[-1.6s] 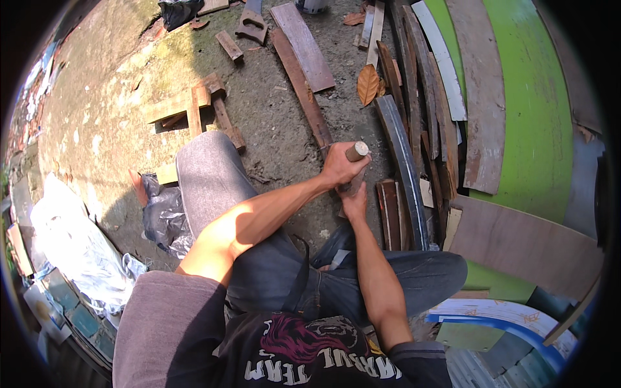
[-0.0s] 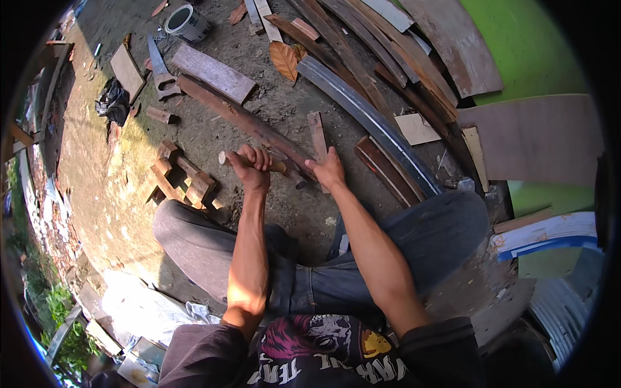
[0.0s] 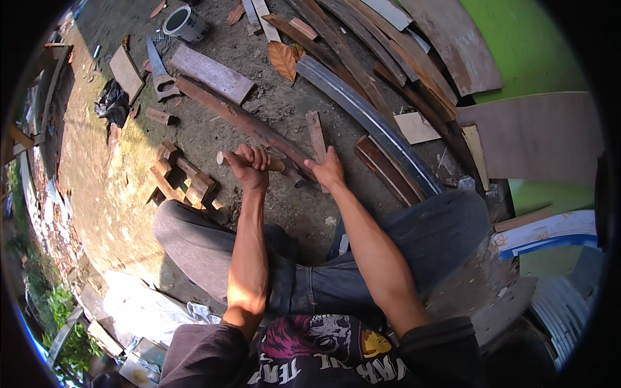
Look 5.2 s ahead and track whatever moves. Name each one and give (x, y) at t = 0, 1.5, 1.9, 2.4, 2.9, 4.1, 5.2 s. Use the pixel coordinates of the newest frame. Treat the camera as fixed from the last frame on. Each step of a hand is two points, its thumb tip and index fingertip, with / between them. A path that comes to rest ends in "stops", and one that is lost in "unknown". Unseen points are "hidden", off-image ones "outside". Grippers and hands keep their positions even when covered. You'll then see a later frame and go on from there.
claw hammer with wooden handle: (273, 165) (271, 150) (270, 150) (265, 148) (241, 145) (257, 138) (252, 150)
short flat wooden slat: (318, 147) (288, 158) (286, 150) (287, 145) (291, 155) stops
grey-faced beam with white stripe: (374, 118) (374, 118) (374, 118) (374, 118) (357, 106) (293, 51) (218, 88)
left hand: (219, 155)/(250, 161) (208, 137)/(241, 143) (210, 135)/(242, 142) (242, 119)/(250, 137) (258, 117)/(263, 134) (287, 117)/(287, 125) (272, 124)/(277, 129)
right hand: (306, 162)/(331, 145) (278, 164)/(284, 161) (278, 163)/(283, 157) (279, 159)/(285, 153) (356, 153)/(373, 137) (344, 72)/(345, 42) (288, 65)/(262, 46)

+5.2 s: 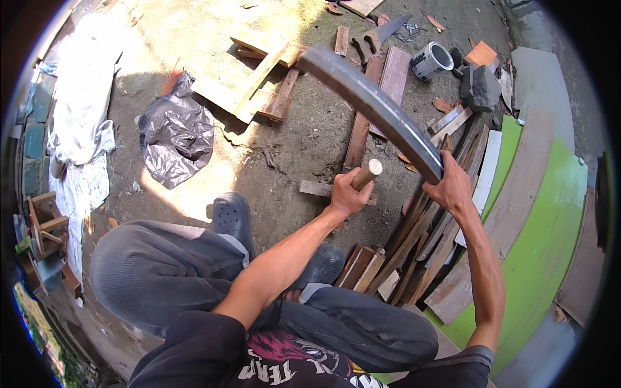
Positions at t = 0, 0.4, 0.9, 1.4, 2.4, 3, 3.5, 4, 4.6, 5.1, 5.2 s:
claw hammer with wooden handle: (361, 178) (362, 186) (362, 200) (367, 199) (375, 202) (410, 220) (438, 234) stops
long reddish-brown wooden beam: (359, 136) (359, 136) (359, 136) (359, 136) (359, 136) (364, 140) (352, 129) (406, 92) (483, 148) (473, 147) (474, 145)
grey-faced beam with white stripe: (390, 114) (417, 113) (369, 174) (388, 181) (434, 142) (429, 156) (454, 182) (472, 213) (464, 220) (454, 229) (456, 230)
left hand: (371, 178)/(365, 182) (371, 188)/(366, 187) (372, 201)/(365, 201) (365, 205)/(361, 202) (355, 216)/(358, 201) (345, 136)/(374, 139) (351, 134)/(365, 130) (404, 121)/(403, 106) (525, 108)/(576, 102) (540, 121)/(533, 65) (540, 125)/(531, 72)
right hand: (429, 184)/(440, 158) (441, 189)/(450, 164) (434, 221)/(438, 189) (439, 201)/(438, 170) (397, 214)/(402, 189) (378, 202)/(392, 186) (408, 260)/(436, 244) (424, 240)/(437, 230) (420, 243)/(436, 234) (415, 245)/(427, 240) (417, 244)/(429, 239)

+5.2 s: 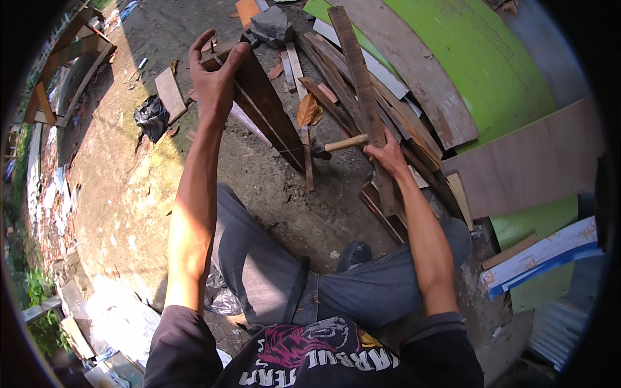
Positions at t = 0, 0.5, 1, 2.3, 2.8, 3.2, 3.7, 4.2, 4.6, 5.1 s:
claw hammer with wooden handle: (340, 145) (340, 145) (340, 145) (340, 145) (340, 145) (344, 140) (343, 125) (359, 130) (360, 120) (363, 160)
long reddish-brown wooden beam: (263, 105) (268, 104) (268, 107) (222, 166) (256, 176) (261, 181) (270, 177) (274, 169) (280, 168) (287, 191)
grey-faced beam with white stripe: (369, 107) (373, 145) (392, 91) (395, 166) (394, 174) stops
left hand: (247, 46)/(216, 33) (275, 44)/(252, 40) (278, 53)/(255, 46) (132, 167)/(140, 158) (165, 185)/(175, 174) (172, 198)/(177, 196) (187, 177)/(182, 189) (216, 162)/(203, 163) (279, 177)/(277, 154) (290, 195)/(297, 185)
right hand: (367, 147)/(373, 131) (372, 181)/(384, 166) (379, 145)/(390, 129) (387, 192)/(406, 189) (385, 184)/(398, 162) (342, 134)/(356, 140) (327, 114)/(331, 115) (329, 114)/(336, 119) (329, 95)/(332, 105) (343, 112)/(351, 130)

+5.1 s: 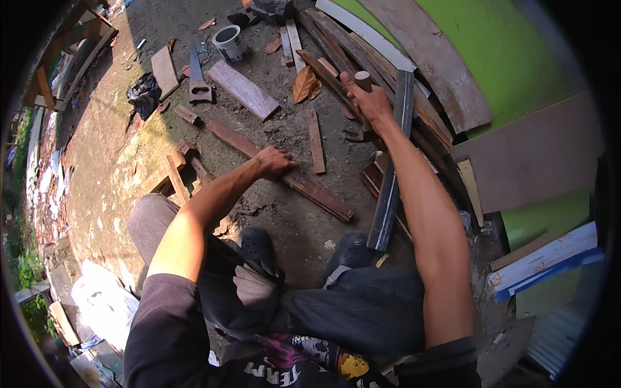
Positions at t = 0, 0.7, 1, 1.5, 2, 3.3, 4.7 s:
claw hammer with wooden handle: (364, 107) (319, 153) (323, 148) (361, 146) (320, 155) (285, 169) (293, 158)
long reddish-brown wooden beam: (278, 170) (271, 153) stops
short flat wooden slat: (316, 143) (316, 143) (319, 134) (346, 118) (321, 180) (312, 189) (313, 196)
left hand: (283, 176)/(291, 165) (295, 168)/(305, 149) (329, 136)/(314, 137) (351, 137)/(331, 129) (329, 193)/(314, 194) (321, 196)/(310, 192) (276, 173)/(272, 145)
right hand: (343, 75)/(353, 99) (320, 124)/(331, 147) (336, 121)/(342, 149) (404, 100)/(399, 131) (332, 117)/(342, 140) (292, 155)/(301, 166) (292, 167)/(305, 176)

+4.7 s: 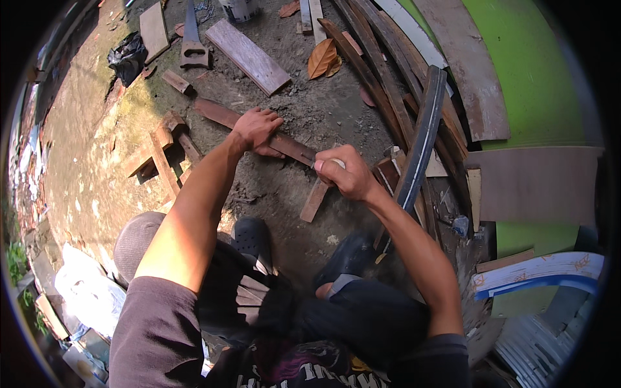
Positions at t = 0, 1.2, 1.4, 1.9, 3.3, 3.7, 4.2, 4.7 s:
claw hammer with wooden handle: (332, 169) (335, 177) (335, 170) (337, 170) (331, 157) (326, 154) (335, 167) (346, 176)
short flat wooden slat: (318, 192) (318, 192) (318, 192) (320, 192) (334, 178) (340, 181) (341, 182) (344, 186)
left hand: (280, 156)/(276, 123) (282, 162)/(271, 132) (282, 157)/(273, 126) (322, 181)/(303, 168) (340, 192)/(322, 184) (348, 194)/(328, 186) (348, 193)/(329, 190) (350, 196)/(333, 192)
right hand: (316, 167)/(327, 178) (327, 195)/(336, 197) (325, 180)/(336, 186) (324, 159)/(334, 174) (304, 132)/(320, 156) (292, 126)/(309, 145) (317, 144)/(333, 166) (327, 159)/(339, 177)

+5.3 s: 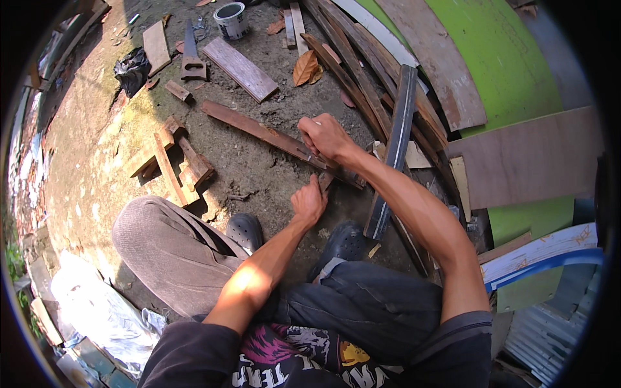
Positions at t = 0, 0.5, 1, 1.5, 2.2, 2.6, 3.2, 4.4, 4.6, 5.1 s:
claw hammer with wooden handle: (323, 148) (323, 144) (322, 145) (320, 139) (317, 143) (328, 149) (299, 126) (300, 121) (303, 120) (309, 118)
long reddish-brown wooden beam: (280, 141) (280, 141) (280, 141) (280, 141) (280, 141) (284, 127) (272, 113) (269, 99) stops
short flat wooden slat: (324, 180) (318, 174) (319, 176) (323, 175) (326, 173) (327, 174) (291, 159) (295, 157) (297, 155) (297, 151)
left hand: (324, 193)/(313, 183) (327, 181)/(310, 178) (330, 175)/(311, 175) (337, 178)/(324, 173) (335, 180)/(322, 181) (338, 180)/(325, 183) (296, 170)/(289, 166) (300, 174)/(299, 172) (303, 172)/(299, 169) (311, 167)/(300, 160)
right hand: (301, 123)/(312, 144) (302, 110)/(313, 128) (300, 111)/(312, 130) (295, 100)/(305, 118) (289, 109)/(303, 126) (308, 118)/(319, 138) (282, 75)/(289, 95) (294, 80)/(299, 99) (299, 75)/(303, 95) (305, 73)/(309, 90)

